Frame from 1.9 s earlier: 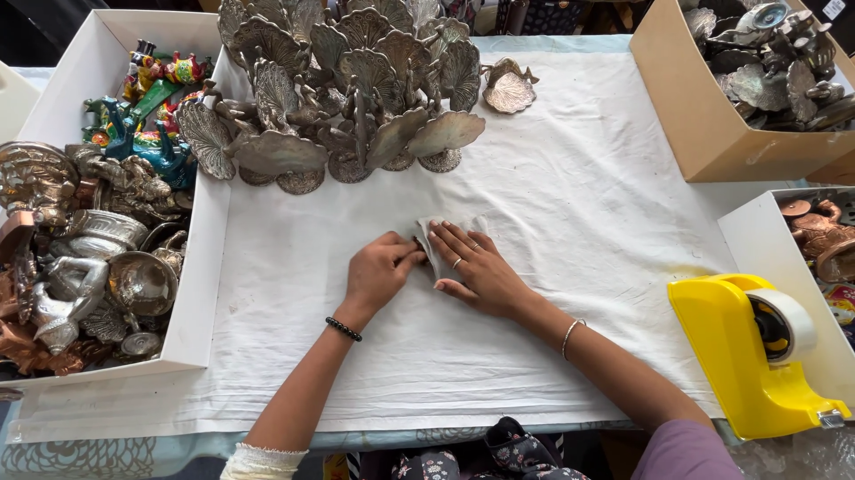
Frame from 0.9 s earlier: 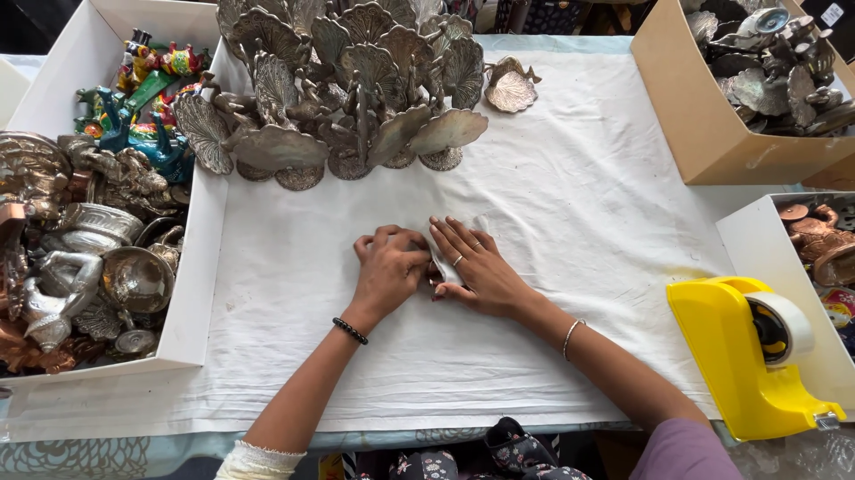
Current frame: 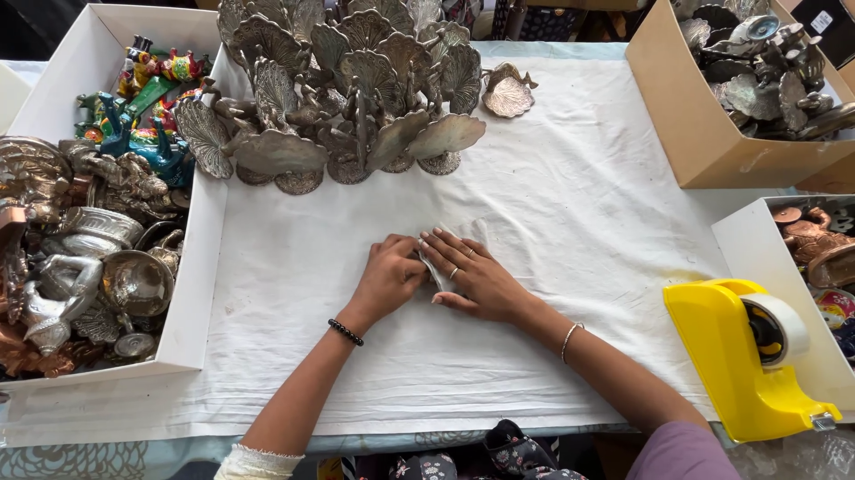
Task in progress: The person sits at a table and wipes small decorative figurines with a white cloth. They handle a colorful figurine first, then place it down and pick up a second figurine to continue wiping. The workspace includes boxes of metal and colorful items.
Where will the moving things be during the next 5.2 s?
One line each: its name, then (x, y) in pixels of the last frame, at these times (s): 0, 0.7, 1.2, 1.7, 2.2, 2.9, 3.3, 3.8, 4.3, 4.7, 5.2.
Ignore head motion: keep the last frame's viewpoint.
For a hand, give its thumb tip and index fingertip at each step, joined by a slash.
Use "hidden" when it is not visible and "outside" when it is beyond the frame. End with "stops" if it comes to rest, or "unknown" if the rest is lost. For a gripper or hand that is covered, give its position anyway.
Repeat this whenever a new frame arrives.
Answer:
red-brown animal figurine with green saddle: (431, 281) (421, 269) (442, 297) (427, 272) hidden hidden (411, 257) (440, 296) (449, 305) (411, 236) (434, 280)
left hand: (422, 278)/(423, 279) (413, 252)/(414, 249) (427, 282)/(429, 282) (422, 267)/(423, 265) (417, 257)/(414, 258) (414, 260)/(417, 261) (409, 247)/(412, 243) (426, 272)/(427, 273) (432, 284)/(430, 288) (405, 246)/(405, 242) (423, 268)/(424, 270)

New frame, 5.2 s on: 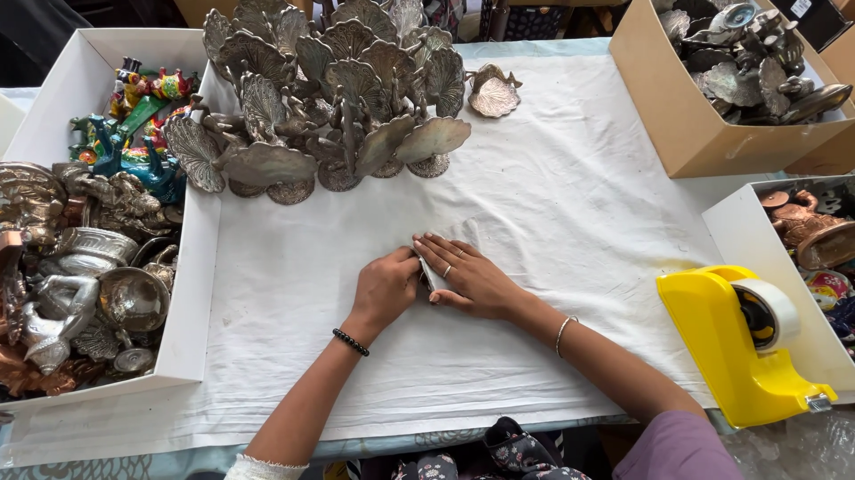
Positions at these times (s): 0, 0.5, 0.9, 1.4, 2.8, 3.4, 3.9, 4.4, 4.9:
red-brown animal figurine with green saddle: (425, 281) (431, 296) (419, 283) (425, 285) (410, 274) (420, 282) (437, 300) (412, 274) (417, 281)
left hand: (414, 270)/(415, 272) (413, 276)/(415, 278) (408, 263)/(412, 264) (411, 270)/(413, 273) (401, 258)/(403, 258) (408, 267)/(412, 268) (416, 279)/(417, 284) (404, 266)/(411, 268) (407, 265)/(414, 263)

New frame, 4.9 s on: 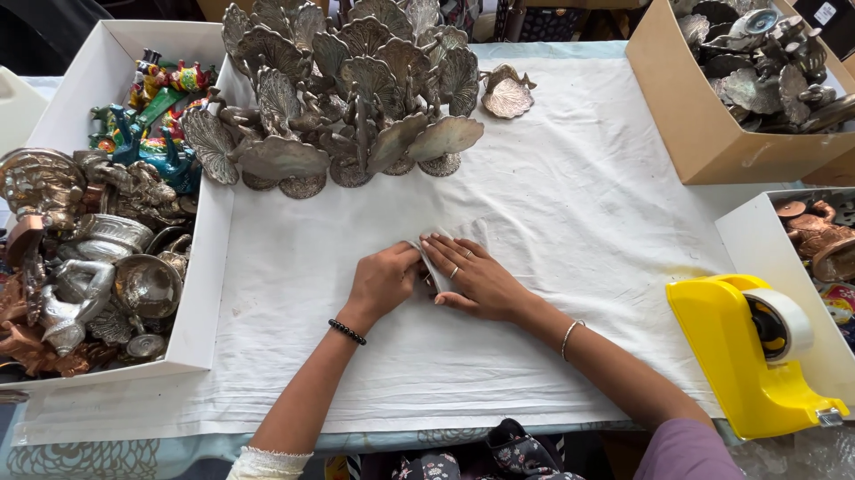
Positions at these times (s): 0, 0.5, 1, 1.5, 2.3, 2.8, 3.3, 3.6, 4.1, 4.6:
white wiping cloth: (432, 261) (438, 273) (430, 262) (426, 251) (430, 261) (457, 237) (443, 260) (439, 253) (444, 240) (466, 238)
red-brown animal figurine with green saddle: (426, 279) (447, 309) (421, 277) (407, 257) hidden hidden (416, 263) (414, 264) (413, 266) (425, 245)
left hand: (416, 262)/(423, 260) (431, 289)/(435, 285) (415, 272)/(421, 273) (403, 247)/(406, 243) (405, 260)/(411, 260) (437, 270)/(433, 270) (422, 257)/(422, 256) (417, 260)/(417, 252) (420, 262)/(418, 262) (425, 259)/(424, 252)
right hand: (433, 301)/(426, 240) (437, 290)/(425, 244) (432, 299)/(420, 246) (431, 298)/(421, 248) (437, 296)/(421, 244) (439, 269)/(436, 225) (438, 288)/(425, 235) (430, 293)/(428, 247) (421, 297)/(430, 246) (424, 286)/(441, 231)

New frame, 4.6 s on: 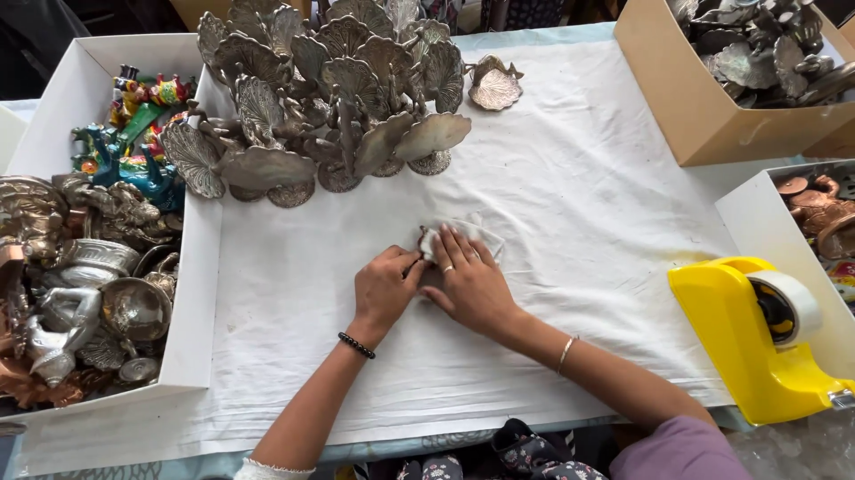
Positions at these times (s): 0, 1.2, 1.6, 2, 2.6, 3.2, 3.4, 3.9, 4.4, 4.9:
white wiping cloth: (462, 239) (464, 235) (470, 240) (468, 241) (474, 264) (426, 254) (428, 249) (458, 270) (448, 293) (455, 288)
red-brown animal figurine with green saddle: (421, 248) (425, 248) (425, 250) (433, 256) (451, 262) (407, 265) (414, 265) (415, 238) (443, 232) (484, 171)
left hand: (421, 262)/(420, 255) (423, 261)/(419, 257) (422, 260)/(418, 257) (436, 266)/(428, 258) (445, 281)/(445, 245) (419, 269)/(415, 263) (427, 271)/(424, 261) (406, 240)/(408, 257) (438, 280)/(445, 255) (442, 285)/(451, 269)
right hand: (422, 290)/(436, 233) (428, 288)/(438, 245) (430, 287)/(446, 244) (446, 266)/(439, 241) (462, 242)/(463, 223) (436, 283)/(412, 259) (458, 264)/(428, 248) (482, 241)/(457, 239) (443, 254)/(448, 217) (493, 172)/(497, 162)

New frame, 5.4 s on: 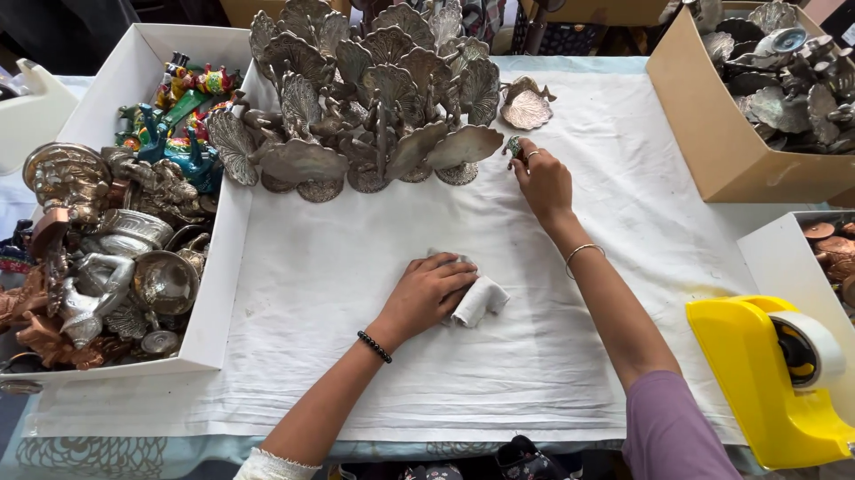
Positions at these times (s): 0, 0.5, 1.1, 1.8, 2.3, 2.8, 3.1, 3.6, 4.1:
white wiping cloth: (474, 296) (476, 296) (477, 293) (429, 296) (460, 299) (465, 300) (459, 299) (486, 274) (530, 252)
white elephant figurine with yellow-red saddle: outside outside outside outside outside (766, 278) (709, 251) (622, 209) (469, 253)
left hand: (463, 293)/(474, 277) (464, 293)/(475, 279) (465, 287)/(475, 272) (773, 260)/(806, 239) outside outside outside (611, 188)/(624, 184) (464, 256)/(460, 224)
right hand: (513, 161)/(520, 140) (508, 165)/(528, 127) (504, 204)/(533, 178) (465, 308)/(448, 275) (480, 303)/(469, 281) (484, 299)/(472, 278) (478, 299)/(466, 277) (503, 255)/(499, 259) (529, 237)/(526, 228)

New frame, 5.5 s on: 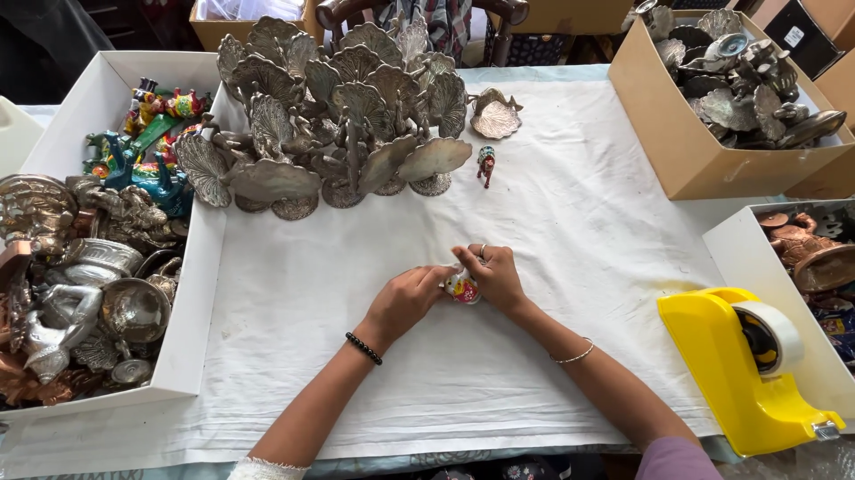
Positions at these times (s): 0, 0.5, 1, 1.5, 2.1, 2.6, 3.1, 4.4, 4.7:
white wiping cloth: (461, 268) (414, 256) (451, 266) (467, 257) (430, 248) hidden hidden (440, 285) (448, 284)
white elephant figurine with yellow-red saddle: (461, 287) (453, 282) (445, 277) (441, 267) (428, 269) (444, 274) (444, 284) (443, 268) (446, 268)
left hand: (450, 295)/(452, 269) (418, 268)/(417, 283) (429, 262)/(430, 269) (426, 257)/(419, 275) (421, 257)/(420, 266) (443, 288)/(436, 264) (449, 295)/(435, 272) (426, 261)/(418, 265) (438, 277)/(438, 254)
right hand: (456, 248)/(470, 273) (431, 301)/(419, 261) (444, 277)/(443, 261) (479, 239)/(466, 261) (433, 275)/(427, 242) (440, 294)/(437, 257) (438, 299)/(434, 275) (434, 269)/(436, 261) (442, 258)/(441, 258)

